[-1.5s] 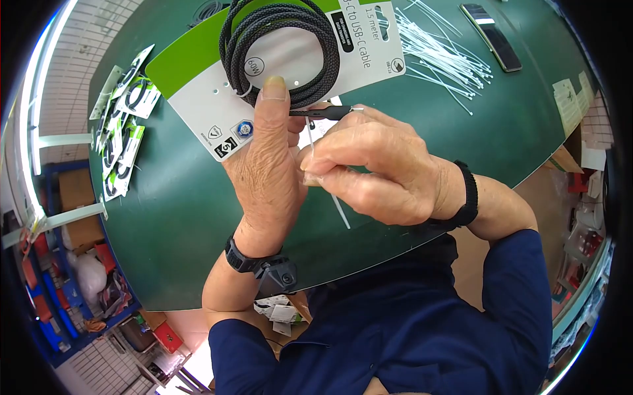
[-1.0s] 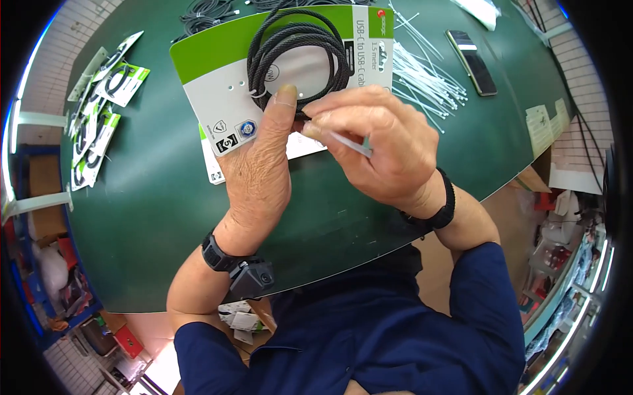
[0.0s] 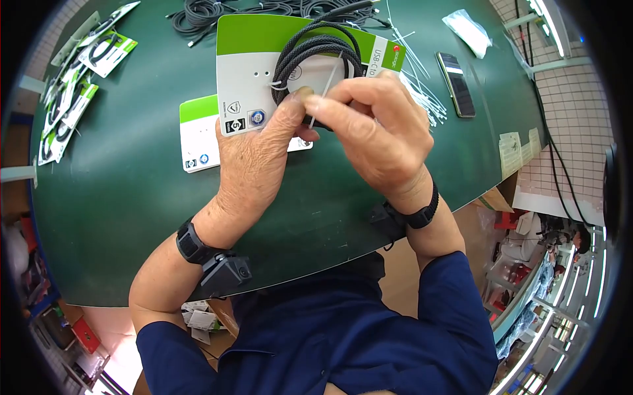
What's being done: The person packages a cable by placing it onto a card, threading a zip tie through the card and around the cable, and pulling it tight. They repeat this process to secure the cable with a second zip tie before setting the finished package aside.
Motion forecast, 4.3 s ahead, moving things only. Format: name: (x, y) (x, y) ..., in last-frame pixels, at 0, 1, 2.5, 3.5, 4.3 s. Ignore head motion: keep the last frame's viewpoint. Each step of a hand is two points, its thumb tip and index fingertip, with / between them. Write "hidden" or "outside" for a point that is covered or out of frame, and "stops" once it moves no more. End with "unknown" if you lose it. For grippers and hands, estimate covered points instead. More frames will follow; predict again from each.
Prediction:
green and white packaging card: (305, 71) (308, 65) (316, 78) (346, 98) (355, 113)
coiled black USB cable: (318, 71) (323, 66) (326, 72) (357, 103) (361, 116)
white zip tie: (324, 91) (334, 110) (320, 114) (316, 149) (334, 144)
left hand: (304, 96)/(302, 89) (311, 89)/(298, 79) (309, 100)/(303, 86) (336, 126)/(324, 86) (339, 128)/(346, 92)
right hand: (329, 114)/(315, 99) (336, 135)/(337, 123) (335, 121)/(334, 113) (380, 125)/(360, 106) (372, 119)/(364, 96)

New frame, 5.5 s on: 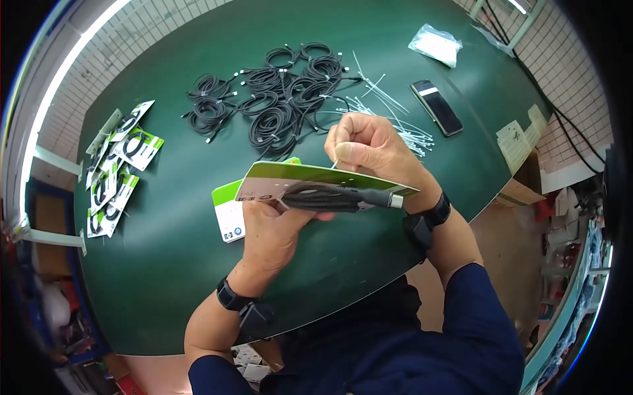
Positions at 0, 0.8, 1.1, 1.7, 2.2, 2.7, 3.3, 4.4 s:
green and white packaging card: (321, 186) (296, 159) (300, 196) (307, 220) (306, 214) (298, 216) (298, 213) (305, 225)
coiled black USB cable: (326, 197) (290, 157) (286, 209) (301, 220) (296, 216) (299, 228) (300, 225) (309, 239)
white zip tie: (335, 164) (294, 187) (297, 227) (307, 234) (301, 231) (300, 233) (299, 235) hidden
left hand: (316, 199)/(315, 182) (238, 158)/(222, 134) (270, 204)/(259, 166) (288, 223)/(283, 202) (284, 223)/(279, 207) (281, 236)/(285, 226) (282, 232)/(283, 221) (288, 248)/(289, 239)
right hand: (337, 151)/(347, 152) (336, 137)/(331, 121) (319, 181)/(312, 166) (301, 205)/(303, 188) (300, 202)/(307, 183) (311, 218)/(316, 206) (313, 218)/(313, 204) (317, 229)/(318, 219)

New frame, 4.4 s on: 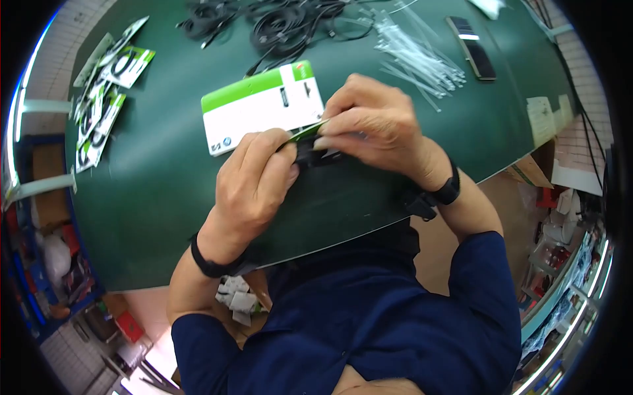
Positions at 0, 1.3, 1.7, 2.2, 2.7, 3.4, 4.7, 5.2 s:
green and white packaging card: (309, 135) (362, 135) (350, 138) (344, 138) (344, 138) (342, 138) (343, 139) (350, 143)
coiled black USB cable: (312, 154) (349, 148) (341, 149) (337, 150) (337, 151) (337, 151) (339, 153) (342, 155)
white zip tie: hidden (343, 116) (330, 120) (325, 122) (329, 128) (331, 126) hidden hidden
white zip tie: hidden (418, 68) (338, 61) (333, 71) (326, 95) (320, 104) (328, 141) (333, 164)
left hand: (284, 164)/(285, 151) (323, 151)/(326, 144) (313, 157)/(316, 142) (310, 159)/(313, 144) (313, 153)/(317, 144) (312, 154)/(318, 145) (314, 156)/(320, 146) (313, 160)/(317, 149)
right hand: (323, 142)/(326, 128) (409, 46)/(409, 51) (329, 47)/(319, 45) (328, 71)/(319, 71) (321, 66)/(319, 72) (317, 90)/(317, 90) (318, 126)/(320, 124) (321, 130)/(317, 132)

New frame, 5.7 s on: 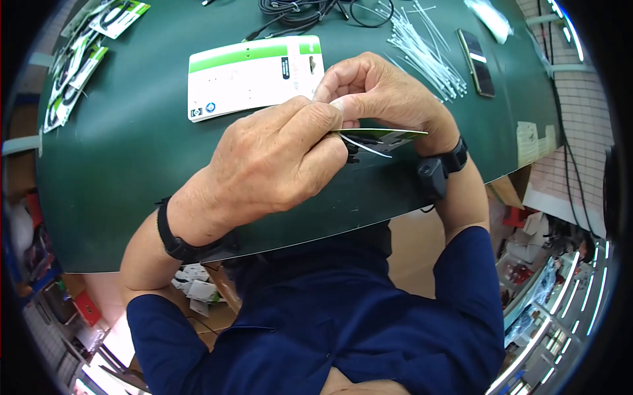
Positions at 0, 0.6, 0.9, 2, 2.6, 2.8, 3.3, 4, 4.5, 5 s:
green and white packaging card: (361, 136) (314, 140) (307, 135) (313, 146) (316, 153) (317, 153) (311, 154) (313, 147) (304, 140) (302, 141)
coiled black USB cable: (354, 148) (308, 138) (306, 130) (311, 141) (316, 148) (316, 147) (311, 149) (310, 142) (302, 136) (301, 137)
white zip tie: hidden (323, 163) (321, 153) (328, 164) (333, 170) (332, 170) (326, 173) (326, 168) (319, 163) (318, 162)
white zip tie: (356, 144) (318, 52) (316, 58) (308, 87) (312, 91) (314, 92) (317, 94) (315, 103) (313, 106) (308, 106)
left hand: (317, 143)/(311, 147) (289, 118)/(287, 105) (286, 111)/(286, 99) (295, 123)/(304, 109) (301, 128)/(314, 115) (299, 128)/(310, 114) (295, 128)/(301, 117) (291, 123)/(315, 98) (279, 116)/(308, 94) (277, 119)/(308, 92)
right hand: (327, 116)/(313, 113) (332, 104)/(323, 63) (321, 111)/(303, 77) (299, 90)/(323, 86) (302, 89)/(322, 86) (303, 83)/(316, 78) (310, 110)/(297, 86) (325, 125)/(311, 115) (319, 127)/(327, 129) (311, 128)/(323, 132)

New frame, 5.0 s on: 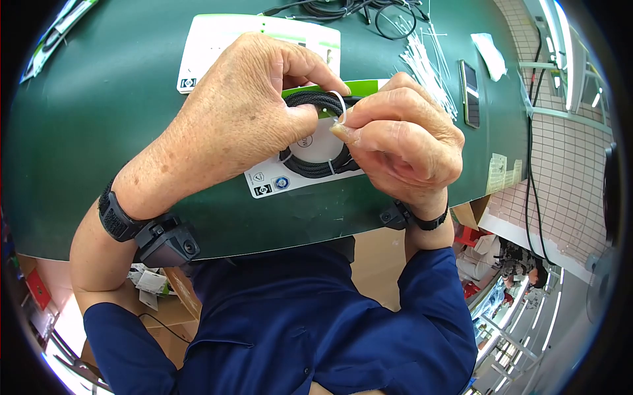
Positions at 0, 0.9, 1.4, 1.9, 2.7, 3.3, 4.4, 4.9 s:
green and white packaging card: (316, 140) (322, 125) (359, 128) (362, 130) (379, 152) (372, 134) (362, 37) (341, 49)
coiled black USB cable: (316, 135) (316, 122) (333, 129) (335, 130) (350, 158) (347, 146) (350, 71) (331, 88)
white zip tie: (331, 167) (332, 153) (354, 171) (356, 173) hidden hidden hidden (341, 128)
white zip tie: (342, 105) (325, 95) (330, 92) (334, 93) (344, 110) (319, 132) (310, 44) (331, 42)
left hand: (295, 109)/(334, 88) (293, 97)/(332, 79) (303, 93)/(354, 74) (305, 97)/(354, 78) (351, 172)/(362, 139) (325, 147)/(360, 115) (375, 56)/outside (342, 62)/(344, 40)
right hand: (335, 128)/(358, 137) (345, 122)/(348, 125) (376, 106)/(366, 65) (370, 121)/(356, 69) (365, 94)/(369, 95) (363, 102)/(366, 96) (373, 74)/(346, 53) (372, 80)/(338, 53)

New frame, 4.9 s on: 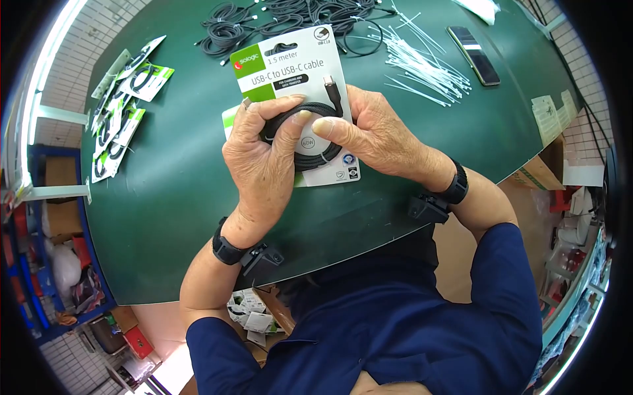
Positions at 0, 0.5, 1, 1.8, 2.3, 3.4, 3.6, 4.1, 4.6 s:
green and white packaging card: (297, 109) (330, 89) (322, 110) (311, 90) (304, 105) (344, 73) (345, 79) (321, 130) (308, 84)
coiled black USB cable: (305, 136) (333, 102) (337, 126) (323, 115) (318, 132) (335, 98) (335, 108) (323, 141) (324, 98)
white zip tie: (324, 158) (355, 122) (365, 138) (353, 136) (338, 154) (371, 96) (372, 113) hidden hidden
white zip tie: (288, 109) (300, 100) hidden hidden hidden (299, 82) (301, 90) hidden hidden
left hand: (305, 115)/(298, 100) (301, 102)/(283, 77) (329, 174)/(349, 158) (338, 159)/(349, 145) (308, 118)/(303, 94) (313, 108)/(275, 68) (325, 128)/(313, 107) (311, 143)/(297, 97) (297, 108)/(279, 75)
right hand: (313, 122)/(303, 109) (343, 72)/(325, 77) (336, 92)/(322, 102) (331, 92)/(317, 90) (326, 99)/(304, 97) (367, 60)/(359, 39) (381, 43)/(378, 15) (340, 150)/(331, 113) (336, 94)/(330, 72)

